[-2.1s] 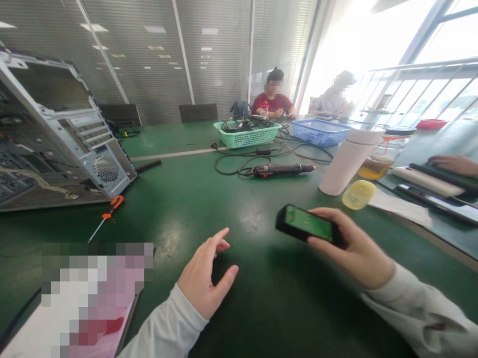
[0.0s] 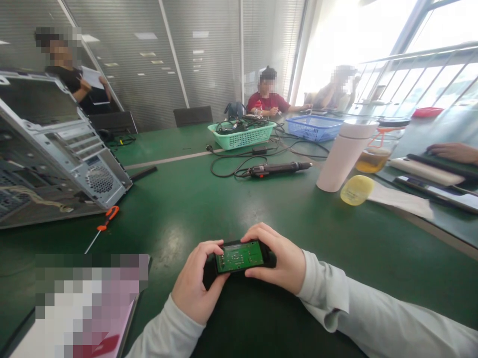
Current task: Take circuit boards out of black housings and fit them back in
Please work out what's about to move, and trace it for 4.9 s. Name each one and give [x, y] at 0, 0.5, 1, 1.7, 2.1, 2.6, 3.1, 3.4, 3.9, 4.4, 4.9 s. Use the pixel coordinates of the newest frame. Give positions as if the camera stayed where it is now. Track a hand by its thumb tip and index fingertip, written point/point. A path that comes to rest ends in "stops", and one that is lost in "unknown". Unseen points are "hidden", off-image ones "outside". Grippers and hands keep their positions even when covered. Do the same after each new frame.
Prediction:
black plastic housing: [240, 258] [243, 255] [250, 265] [248, 267] [258, 227] [258, 238] [262, 223] [360, 228] [410, 240] [423, 251] [423, 251]
green circuit board with display: [240, 257] [240, 253] [235, 255] [205, 245] [194, 243] [202, 245] [205, 244] [208, 241] [207, 243] [201, 237] [232, 268]
left hand: [220, 268]/[221, 256] [219, 260]/[221, 252] [214, 257]/[215, 253] [190, 244]/[201, 245] [189, 246]/[212, 248] [197, 246]/[220, 249] [198, 245]/[220, 246] [202, 245]/[218, 250] [200, 240]/[223, 253] [206, 244]/[203, 240] [225, 270]/[223, 254]
right hand: [245, 273]/[243, 246] [244, 268]/[244, 242] [244, 269]/[248, 253] [244, 262]/[243, 240] [258, 216]/[261, 220] [263, 230]/[237, 255] [262, 237]/[267, 219] [355, 235]/[361, 221] [387, 242]/[406, 207] [272, 246]/[262, 219] [238, 288]/[231, 249]

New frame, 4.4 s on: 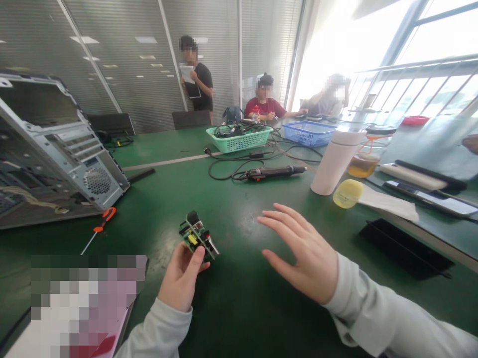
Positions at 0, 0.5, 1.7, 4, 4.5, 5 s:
black plastic housing: [405, 249] [405, 249] [405, 249] hidden [227, 259] [230, 258]
green circuit board with display: [199, 238] [229, 268] [237, 256] hidden [229, 254] [229, 243]
left hand: [203, 244]/[201, 241] [221, 270]/[220, 254] [219, 268]/[204, 229] [222, 267]/[220, 246] [221, 267]/[213, 240] [221, 270]/[213, 237]
right hand: [267, 246]/[257, 220] [234, 286]/[227, 250] [238, 250]/[237, 252] unknown

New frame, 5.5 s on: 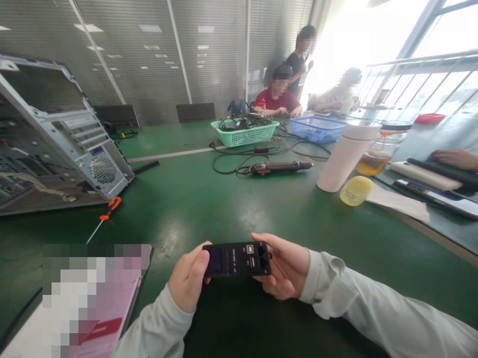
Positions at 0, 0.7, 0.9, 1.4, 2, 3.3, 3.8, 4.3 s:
black plastic housing: [236, 260] [239, 245] [240, 250] [238, 253] [247, 262] [252, 238] [260, 224] [255, 239]
green circuit board with display: [232, 260] [236, 236] [244, 248] [242, 250] [240, 252] hidden [209, 237] [203, 237]
left hand: [210, 247]/[213, 270] [223, 252]/[220, 236] [226, 260]/[225, 241] [223, 255]/[223, 249] [218, 249]/[220, 251] unknown
right hand: [249, 235]/[251, 267] [251, 233]/[251, 226] [245, 260]/[246, 223] [241, 274]/[243, 239] [242, 265]/[248, 249] [249, 229]/[250, 228] [264, 213]/[253, 226] [258, 226]/[240, 253]

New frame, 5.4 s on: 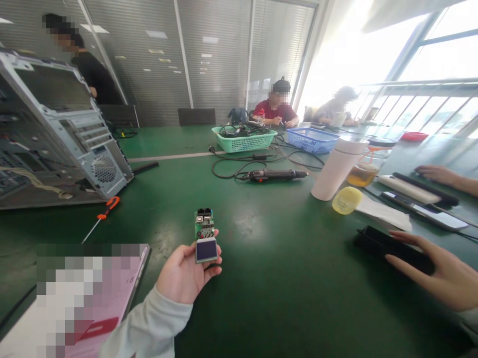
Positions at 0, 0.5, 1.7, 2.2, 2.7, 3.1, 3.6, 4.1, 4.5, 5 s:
green circuit board with display: [205, 236] [215, 242] [227, 247] [228, 255] [234, 254] [233, 254] [230, 252] [232, 251] [232, 252] [228, 253]
left hand: [198, 245]/[217, 230] [204, 245]/[218, 250] [212, 238]/[227, 252] [227, 262]/[227, 248] [234, 265]/[231, 251] [229, 259]/[226, 255] [224, 252]/[222, 253] [230, 259]/[224, 254] [233, 262]/[225, 258] [225, 248]/[220, 255]

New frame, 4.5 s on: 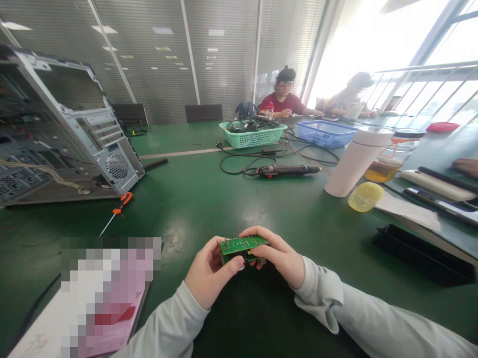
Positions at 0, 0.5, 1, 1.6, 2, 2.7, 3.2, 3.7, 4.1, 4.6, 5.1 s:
green circuit board with display: [243, 248] [239, 249] [244, 244] [241, 242] [240, 245] [257, 237] [271, 222] [274, 233] [269, 227] [380, 209] [428, 240]
left hand: [245, 258]/[236, 253] [236, 243]/[231, 250] [228, 248]/[237, 246] [241, 258]/[240, 258] [242, 272]/[242, 249] [234, 282]/[254, 247] [220, 256]/[241, 237] [224, 258]/[243, 241] [220, 250]/[237, 237] [219, 247]/[233, 236] [218, 246]/[233, 235]
right hand: [252, 250]/[241, 239] [245, 242]/[236, 238] [251, 235]/[241, 248] [252, 235]/[238, 232] [254, 239]/[237, 232] [256, 232]/[247, 245] [266, 226]/[257, 224] [269, 232]/[258, 237] [270, 222]/[259, 227] [389, 229]/[394, 203] [437, 252]/[425, 234]

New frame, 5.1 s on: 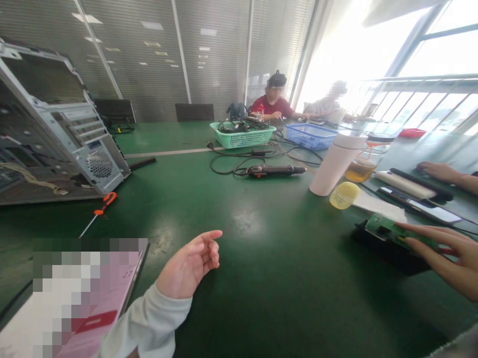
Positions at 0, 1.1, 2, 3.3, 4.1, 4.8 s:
black plastic housing: [391, 250] [389, 246] [231, 244] [233, 251] stops
green circuit board with display: [396, 234] [391, 236] [228, 244] [229, 252] stops
left hand: [205, 245]/[220, 234] [205, 246]/[221, 236] [199, 230]/[217, 224] [211, 241]/[219, 248] [202, 230]/[217, 247] [202, 229]/[214, 240]
right hand: [402, 244]/[393, 228] [397, 255]/[390, 235] [238, 256]/[223, 239] [240, 231]/[238, 260] [237, 232]/[236, 265] [242, 239]/[229, 246]

